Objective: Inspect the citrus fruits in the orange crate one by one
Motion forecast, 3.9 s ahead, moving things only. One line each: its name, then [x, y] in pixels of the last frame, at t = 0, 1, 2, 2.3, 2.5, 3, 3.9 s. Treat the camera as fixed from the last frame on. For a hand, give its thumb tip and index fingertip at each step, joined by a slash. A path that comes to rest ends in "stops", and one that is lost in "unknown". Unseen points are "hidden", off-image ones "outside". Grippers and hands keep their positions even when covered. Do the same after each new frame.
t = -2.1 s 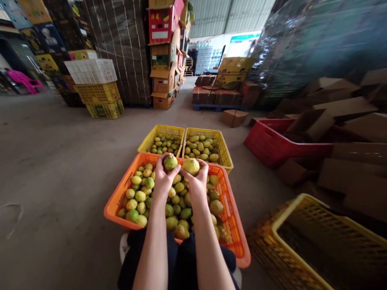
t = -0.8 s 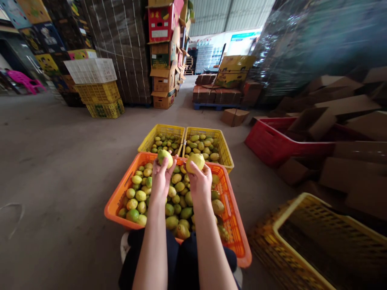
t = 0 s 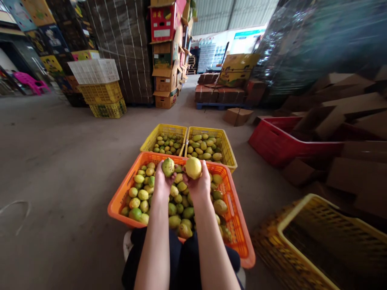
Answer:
left hand: [164, 159]/[171, 161] [166, 157]/[175, 160] [174, 158]/[177, 161] [168, 161]/[178, 160] [170, 161]/[178, 160] [171, 162]/[178, 162] [167, 161]/[170, 157]
right hand: [202, 156]/[190, 163] [206, 160]/[192, 164] [198, 163]/[191, 164] [196, 166]/[191, 162] [204, 162]/[196, 162] [198, 166]/[190, 163] [202, 162]/[197, 159]

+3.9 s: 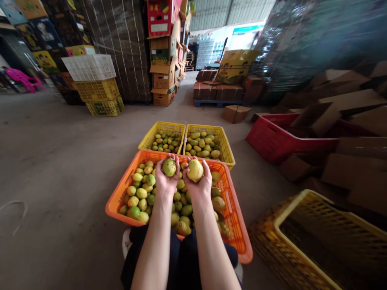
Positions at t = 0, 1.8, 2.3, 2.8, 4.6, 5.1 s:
large green lemon: hidden hidden hidden [189, 190] [219, 186] [227, 189]
left hand: [166, 160]/[168, 155] [143, 202]/[143, 204] [145, 209]/[143, 207] [165, 178]/[167, 182] unknown

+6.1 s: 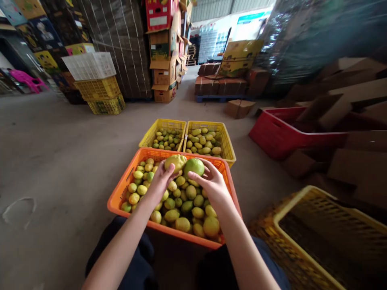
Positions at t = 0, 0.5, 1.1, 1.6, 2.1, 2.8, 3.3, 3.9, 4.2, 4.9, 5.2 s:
large green lemon: [194, 168] [204, 172] [202, 169] [197, 171] [195, 173] [197, 177] [191, 180] [176, 170] [174, 168] [167, 163] [171, 169]
large yellow lemon with pointed tip: [175, 163] [184, 165] [179, 166] [176, 166] [177, 169] [168, 173] [165, 174] [169, 180] [168, 185] [199, 171] [197, 172]
left hand: [174, 164]/[175, 161] [181, 158]/[189, 165] [187, 181]/[177, 159] [179, 169]/[176, 162] [173, 160]/[180, 164] [166, 164]/[172, 165] [164, 162]/[167, 163] [166, 165]/[171, 170] unknown
right hand: [189, 172]/[195, 160] [205, 168]/[202, 164] [194, 179]/[205, 158] [194, 171]/[200, 162] [199, 162]/[190, 168] [200, 162]/[194, 169] [193, 164]/[188, 170] [159, 187]/[166, 175] [159, 195]/[163, 175] [186, 175]/[196, 161] [190, 174]/[194, 160]

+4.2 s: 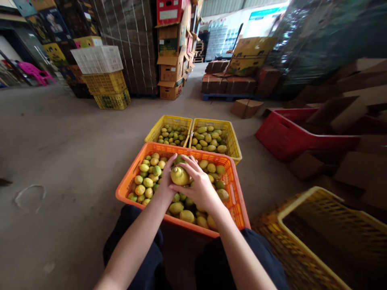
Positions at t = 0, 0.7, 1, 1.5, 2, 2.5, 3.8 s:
large yellow lemon with pointed tip: [180, 176] [211, 164] [210, 164] [208, 164] [209, 164] [209, 168] [207, 168]
right hand: [171, 185]/[175, 166] [199, 166]/[208, 154] [203, 165]/[208, 152] [200, 168]/[206, 153] [201, 167]/[211, 157] [206, 159]/[206, 161] [212, 153]/[208, 157]

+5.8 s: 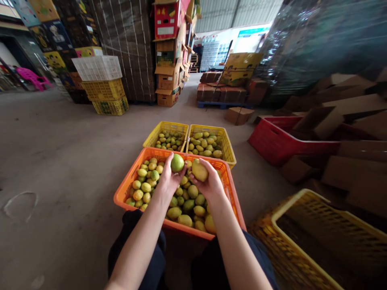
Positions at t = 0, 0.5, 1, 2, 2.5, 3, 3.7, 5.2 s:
large green lemon: [177, 164] [180, 162] [181, 161] [178, 164] [164, 166] [154, 164] [178, 186] hidden
large yellow lemon with pointed tip: [200, 169] [204, 169] [214, 170] [201, 169] [187, 210] hidden hidden hidden
left hand: [173, 154]/[178, 156] [176, 157]/[186, 155] [176, 152]/[187, 150] [172, 156]/[173, 150] [158, 161]/[161, 153] [149, 160]/[150, 153] [178, 169]/[178, 169] [171, 194]/[168, 193]
right hand: [198, 159]/[198, 162] [206, 160]/[200, 163] [216, 157]/[210, 158] [206, 157]/[206, 156] [184, 188]/[187, 194] [188, 151]/[182, 153] [203, 193]/[202, 197] [209, 180]/[210, 179]

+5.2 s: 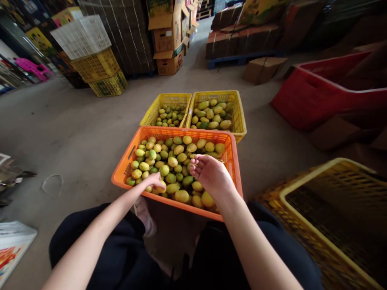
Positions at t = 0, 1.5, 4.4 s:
left hand: [163, 174]/[159, 173] [155, 182]/[157, 172] [155, 159]/[157, 157]
right hand: [198, 158]/[197, 157] [207, 153]/[205, 152] [209, 156]/[208, 155]

